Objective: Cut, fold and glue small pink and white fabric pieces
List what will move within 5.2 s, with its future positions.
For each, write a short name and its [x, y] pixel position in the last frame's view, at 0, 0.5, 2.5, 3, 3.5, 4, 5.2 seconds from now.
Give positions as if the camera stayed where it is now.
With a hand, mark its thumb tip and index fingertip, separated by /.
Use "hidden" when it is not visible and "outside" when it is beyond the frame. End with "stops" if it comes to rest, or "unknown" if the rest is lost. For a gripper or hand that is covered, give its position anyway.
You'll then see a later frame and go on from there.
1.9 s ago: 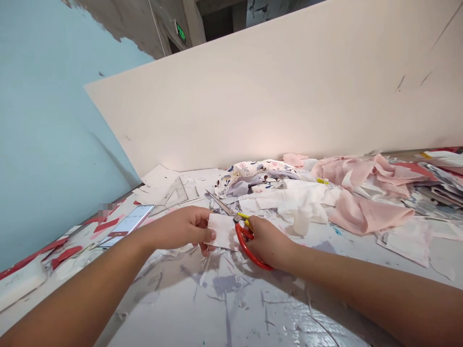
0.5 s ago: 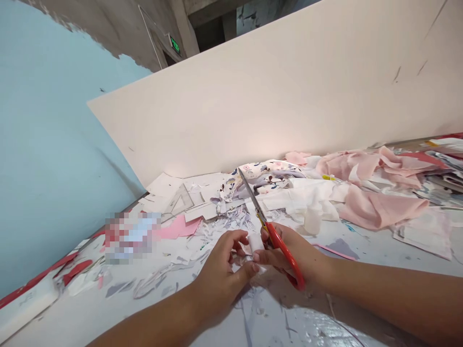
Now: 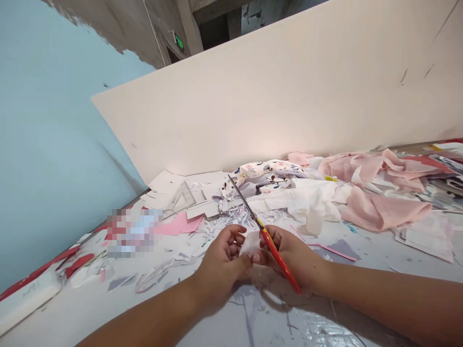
scissors with red and yellow handles: [263, 230] [264, 225] [263, 219] [264, 221] [268, 224] [268, 228] [265, 224]
small white fabric piece: [250, 245] [244, 242] [246, 246] [212, 211] [211, 180] [224, 176] [227, 179]
left hand: [255, 252]/[245, 233] [239, 247]/[237, 233] [239, 239]/[236, 245] [211, 205]/[209, 209] [212, 178]/[205, 181] [226, 177]/[223, 178] [228, 178]/[221, 182]
right hand: [250, 262]/[267, 245] [250, 242]/[266, 243] [254, 234]/[267, 240] [271, 227]/[267, 243] [267, 243]/[261, 242] [262, 242]/[275, 257] [271, 228]/[284, 260]

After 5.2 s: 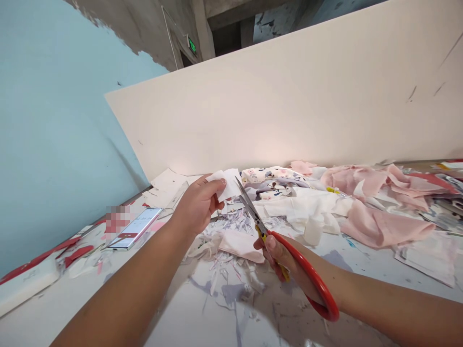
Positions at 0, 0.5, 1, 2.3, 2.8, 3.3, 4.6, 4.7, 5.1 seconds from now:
scissors with red and yellow handles: [262, 230] [259, 233] [260, 237] [260, 238] [260, 237] [260, 236] [262, 234] [261, 234] [259, 239]
small white fabric piece: [227, 183] [226, 182] [233, 186] [236, 191] [236, 192] [235, 191] stops
left hand: [229, 183]/[222, 186] [225, 182]/[219, 183] [227, 186]/[225, 182] [231, 193]/[232, 181] [230, 192]/[235, 178] [229, 191]/[236, 181] [227, 190]/[216, 201] stops
right hand: [267, 235]/[278, 268] [273, 231]/[260, 264] [275, 234]/[258, 271] [273, 240]/[255, 271] [271, 238]/[261, 271] [268, 239]/[264, 272] [264, 239]/[277, 272] [263, 240]/[269, 274] [280, 252]/[259, 275]

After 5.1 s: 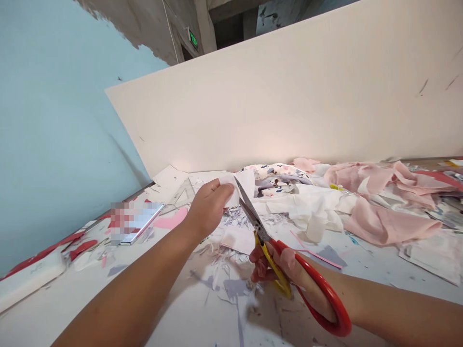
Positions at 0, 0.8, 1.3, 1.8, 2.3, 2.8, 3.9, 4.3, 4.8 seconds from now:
scissors with red and yellow handles: [263, 235] [267, 227] [269, 226] [270, 226] [271, 222] [268, 217] [284, 211] [279, 218] [270, 232]
small white fabric piece: [234, 188] [244, 194] [245, 194] [246, 195] [246, 195] [242, 194] [250, 231] [235, 223] [241, 196]
left hand: [231, 187]/[220, 197] [240, 193]/[228, 205] [240, 194]/[233, 205] [242, 194]/[233, 209] [240, 193]/[230, 208] [236, 194]/[226, 203] [247, 230]/[236, 222] [229, 224]/[230, 219] [238, 193]/[234, 196]
right hand: [284, 248]/[262, 271] [290, 234]/[257, 256] [288, 231]/[261, 258] [285, 230]/[268, 261] [280, 229]/[277, 263] [272, 223]/[279, 257] [262, 237]/[269, 236] [267, 253]/[260, 235] [265, 257]/[256, 248]

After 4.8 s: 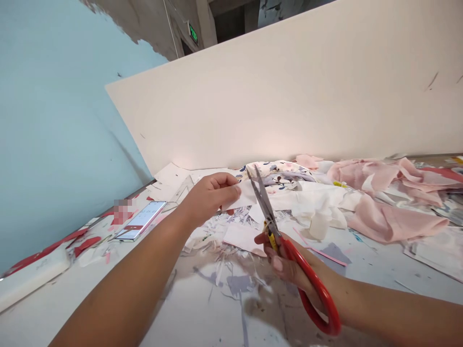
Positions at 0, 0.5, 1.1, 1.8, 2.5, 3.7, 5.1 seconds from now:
right hand: [270, 254]/[259, 245] [283, 255]/[261, 252] [274, 248]/[264, 264] [271, 242]/[280, 266] [270, 244]/[279, 267] [266, 247]/[277, 268] [290, 259]/[257, 253]

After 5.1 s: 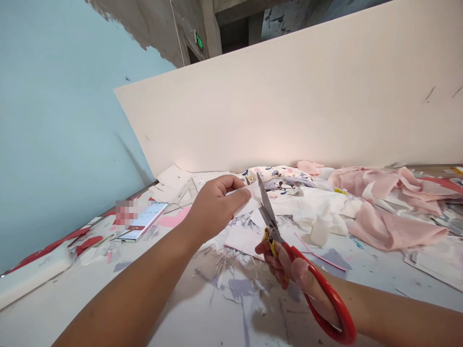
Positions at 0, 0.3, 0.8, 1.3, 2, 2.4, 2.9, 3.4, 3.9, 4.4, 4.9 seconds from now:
small white fabric piece: [252, 197] [255, 197] [258, 200] [258, 201] [258, 202] [260, 202] [260, 203] [260, 203] [260, 203] [260, 203] [260, 207]
left hand: [249, 193]/[243, 200] [251, 194]/[246, 203] [256, 197]/[249, 206] [254, 197]/[249, 205] [253, 197]/[248, 204] [256, 198]/[248, 206] [255, 200]/[249, 207] [255, 199]/[248, 208] [254, 200]/[247, 208] [254, 201]/[248, 207] [256, 204]/[250, 211]
right hand: [294, 261]/[260, 256] [292, 259]/[261, 256] [281, 247]/[275, 270] [277, 248]/[281, 271] [283, 257]/[261, 260] [284, 252]/[263, 261] [282, 248]/[272, 269] unknown

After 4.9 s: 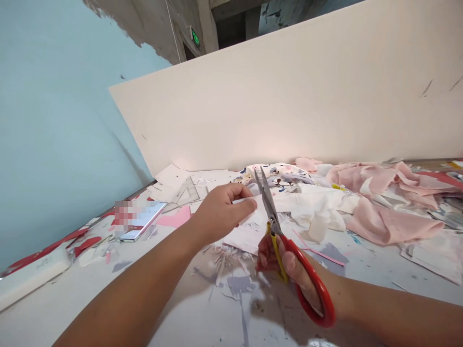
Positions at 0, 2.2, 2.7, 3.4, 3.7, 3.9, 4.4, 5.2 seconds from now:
small white fabric piece: [258, 204] [252, 195] stops
left hand: [254, 201]/[248, 208] [244, 191]/[240, 199] stops

